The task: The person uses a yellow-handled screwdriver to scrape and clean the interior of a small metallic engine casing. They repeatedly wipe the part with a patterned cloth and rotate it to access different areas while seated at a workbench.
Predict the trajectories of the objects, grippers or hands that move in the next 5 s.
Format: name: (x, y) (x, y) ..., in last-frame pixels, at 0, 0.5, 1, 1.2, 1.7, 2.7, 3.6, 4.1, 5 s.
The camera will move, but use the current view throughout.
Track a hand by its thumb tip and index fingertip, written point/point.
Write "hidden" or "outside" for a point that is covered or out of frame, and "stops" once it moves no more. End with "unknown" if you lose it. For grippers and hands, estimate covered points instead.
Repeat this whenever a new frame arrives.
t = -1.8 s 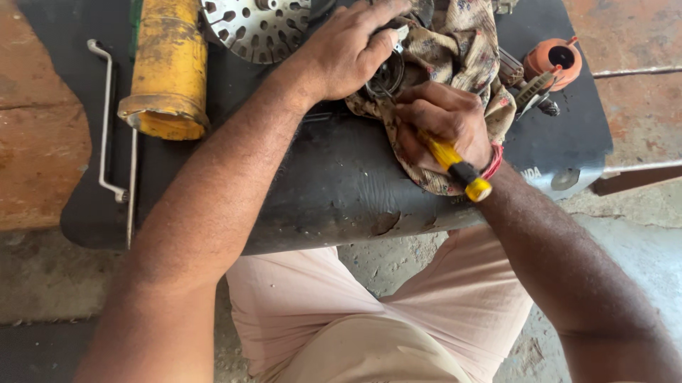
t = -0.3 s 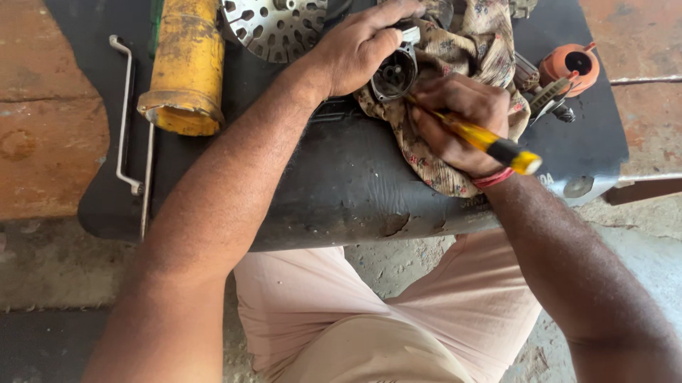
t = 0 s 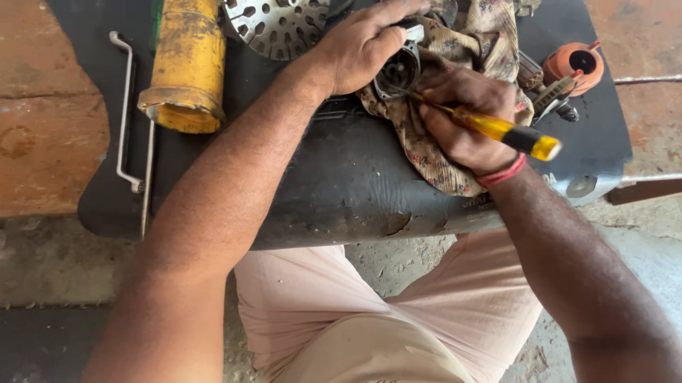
yellow-handled screwdriver: (474, 121) (455, 128) (452, 122) (466, 123) (434, 145) (454, 132) (434, 140) (449, 117) (446, 132)
small metal casing: (399, 66) (388, 64) (389, 70) (388, 69) (384, 69) (388, 68) (386, 70) (392, 66) (383, 59)
floral patterned cloth: (467, 72) (467, 72) (467, 72) (467, 72) (467, 72) (467, 72) (467, 72) (467, 72) (449, 58)
left hand: (392, 31)/(415, 1) (388, 31)/(408, 2) (387, 39)/(408, 14) (382, 39)/(410, 16) (391, 35)/(413, 13) (392, 35)/(415, 17) (391, 33)/(416, 16) (394, 35)/(415, 17) (399, 36)/outside
right hand: (415, 96)/(420, 95) (407, 109)/(413, 103) (417, 100)/(417, 101) (413, 111)/(416, 107) (406, 116)/(404, 108) (414, 103)/(415, 98) (409, 110)/(410, 104) (409, 102)/(409, 94) (407, 100)/(408, 85)

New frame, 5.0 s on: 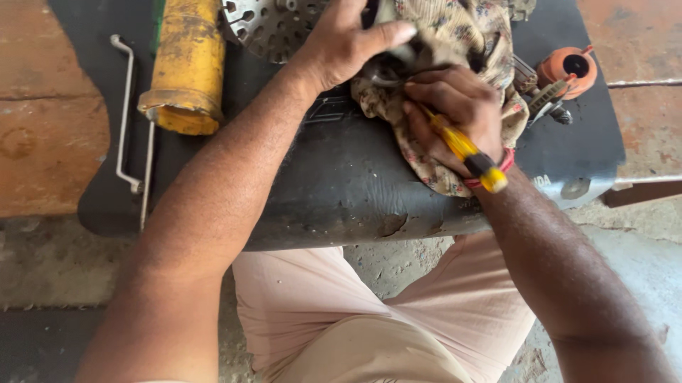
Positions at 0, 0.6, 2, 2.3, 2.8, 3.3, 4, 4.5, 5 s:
yellow-handled screwdriver: (450, 136) (438, 123) (495, 71) (495, 74) (483, 73) (465, 82) (464, 115) (440, 129) (462, 118)
small metal casing: (388, 64) (393, 55) (401, 56) (402, 57) (394, 52) (392, 49) (397, 54) (398, 48) (398, 59)
floral patterned cloth: (453, 64) (451, 59) (462, 87) stops
left hand: (404, 42)/outside outside/(389, 9) (404, 4)/(406, 7) (404, 3)/(405, 6) (400, 4)/(401, 15) (396, 4)/(396, 11) (409, 10)/outside (403, 10)/outside (403, 13)/outside
right hand: (411, 104)/(413, 89) (403, 92)/(402, 82) (427, 79)/(426, 69) (429, 76)/(425, 67) (423, 79)/(423, 70) (422, 79)/(415, 68) (424, 92)/(415, 83) (416, 98)/(406, 90) (413, 96)/(408, 85)

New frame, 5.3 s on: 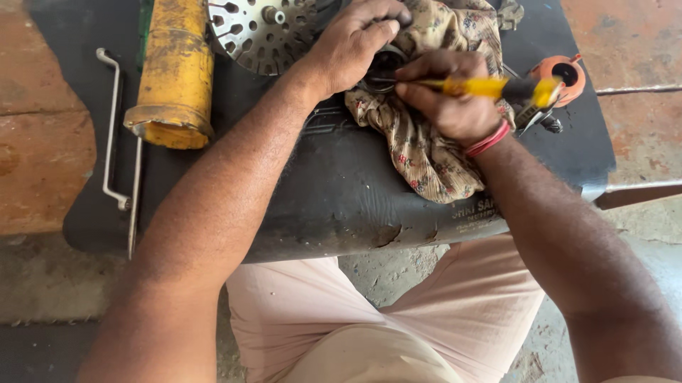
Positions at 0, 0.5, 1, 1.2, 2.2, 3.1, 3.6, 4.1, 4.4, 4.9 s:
yellow-handled screwdriver: (467, 87) (454, 95) (558, 84) (516, 213) (507, 259) (568, 223) (606, 262) (606, 130) (581, 64) (534, 65)
small metal casing: (384, 67) (381, 66) (379, 71) (383, 68) (381, 69) (375, 68) (373, 70) (377, 58) (376, 58) (381, 32)
left hand: (387, 30)/(399, 19) (386, 30)/(401, 19) (386, 33)/(397, 17) (386, 32)/(391, 11) (389, 32)/(383, 17) (384, 33)/(376, 13) (386, 39)/(380, 7) (377, 69)/outside (379, 64)/outside (366, 57)/(373, 5)
right hand: (400, 89)/(400, 77) (399, 91)/(404, 82) (488, 75)/(488, 80) (457, 143)/(465, 145) (480, 200)/(478, 197) (515, 193)/(518, 201) (576, 228)/(583, 239) (587, 109)/(553, 118) (509, 60)/(508, 65) (459, 49)/(461, 41)

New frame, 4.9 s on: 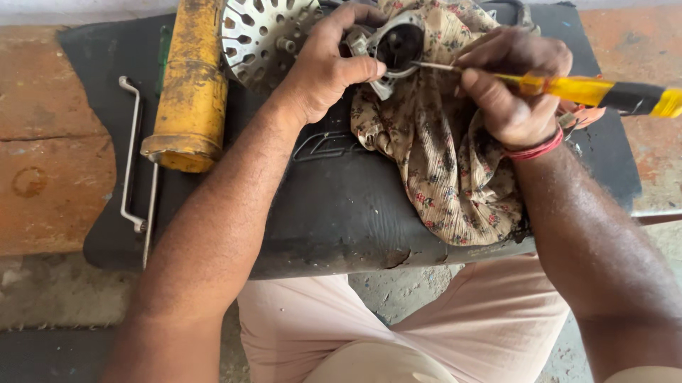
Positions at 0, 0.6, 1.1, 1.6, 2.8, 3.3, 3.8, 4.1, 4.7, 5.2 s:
yellow-handled screwdriver: (549, 87) (482, 116) (454, 123) (451, 129) (505, 88) (487, 101) (510, 88) (458, 125) (469, 111) (464, 119)
small metal casing: (391, 50) (392, 64) (387, 62) (386, 59) (385, 60) (386, 60) (393, 58) (389, 47) stops
left hand: (376, 75)/(384, 23) (387, 114)/(384, 31) (387, 112)/(382, 32) (388, 111)/(382, 41) (388, 111)/(386, 39) (388, 110)/(386, 42) (389, 110)/(385, 41) (388, 102)/(386, 37) stops
right hand: (469, 70)/(471, 61) (425, 94)/(429, 86) (413, 93)/(417, 89) (413, 88)/(419, 87) (424, 90)/(431, 84) (426, 86)/(428, 81) (438, 73)/(442, 71) (411, 84)/(418, 79) (405, 83)/(417, 78) (406, 88)/(418, 84)

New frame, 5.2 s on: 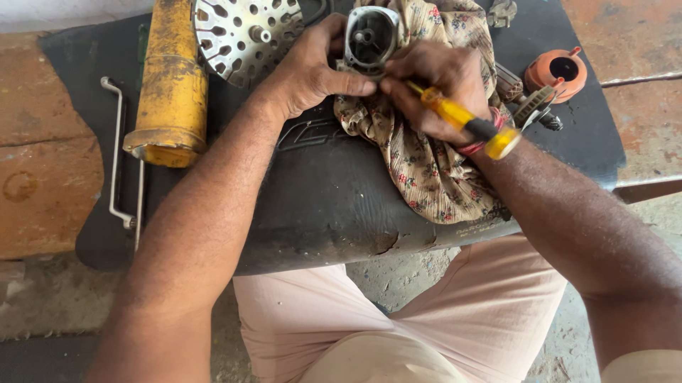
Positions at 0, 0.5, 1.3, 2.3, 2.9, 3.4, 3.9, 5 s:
yellow-handled screwdriver: (441, 105) (446, 100) (489, 59) (496, 43) (501, 297) (650, 72) (620, 79) (620, 79)
small metal casing: (371, 40) (375, 48) (372, 58) (374, 50) (378, 51) (341, 18) hidden (375, 46)
floral patterned cloth: (424, 138) (424, 138) (424, 138) (424, 138) (424, 138) (424, 138) (424, 138) (410, 141)
left hand: (369, 95)/(366, 34) (365, 101)/(371, 16) (369, 112)/(374, 32) (375, 103)/(377, 18) (377, 98)/(376, 18) (345, 40)/outside unknown
right hand: (385, 80)/(396, 75) (389, 75)/(400, 67) (406, 68)/(411, 69) (437, 59)/(433, 61) (463, 240)/(469, 237) (629, 91)/(667, 77) (503, 88)/(522, 79) (403, 91)/(384, 54)

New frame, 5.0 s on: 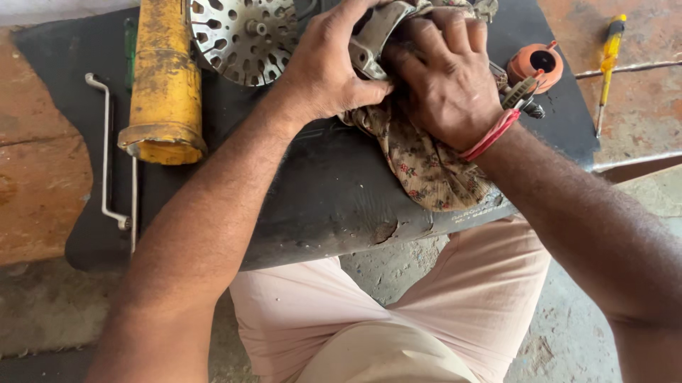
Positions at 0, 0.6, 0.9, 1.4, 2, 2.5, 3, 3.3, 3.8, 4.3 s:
small metal casing: (376, 40) (366, 35) (361, 37) (370, 56) (365, 48) (372, 49) (375, 48) (365, 45) (376, 43) (365, 41)
floral patterned cloth: (426, 128) (422, 130) (423, 122) (420, 127) (426, 118) (432, 116) (438, 112) (420, 117) (420, 121) (425, 124)
left hand: (391, 91)/(392, 6) (381, 81)/outside (382, 83)/(374, 1) (377, 106)/(386, 30) (374, 95)/(375, 8) (378, 94)/(383, 20) (385, 90)/(378, 16) (382, 90)/(376, 10) (382, 83)/(378, 16) (379, 84)/(370, 18)
right hand: (404, 85)/(386, 48) (402, 81)/(378, 41) (393, 92)/(383, 38) (395, 88)/(390, 66) (417, 85)/(401, 54) (397, 81)/(388, 71) (479, 67)/(472, 44) (416, 88)/(398, 60) (400, 75)/(389, 61) (417, 90)/(398, 62)

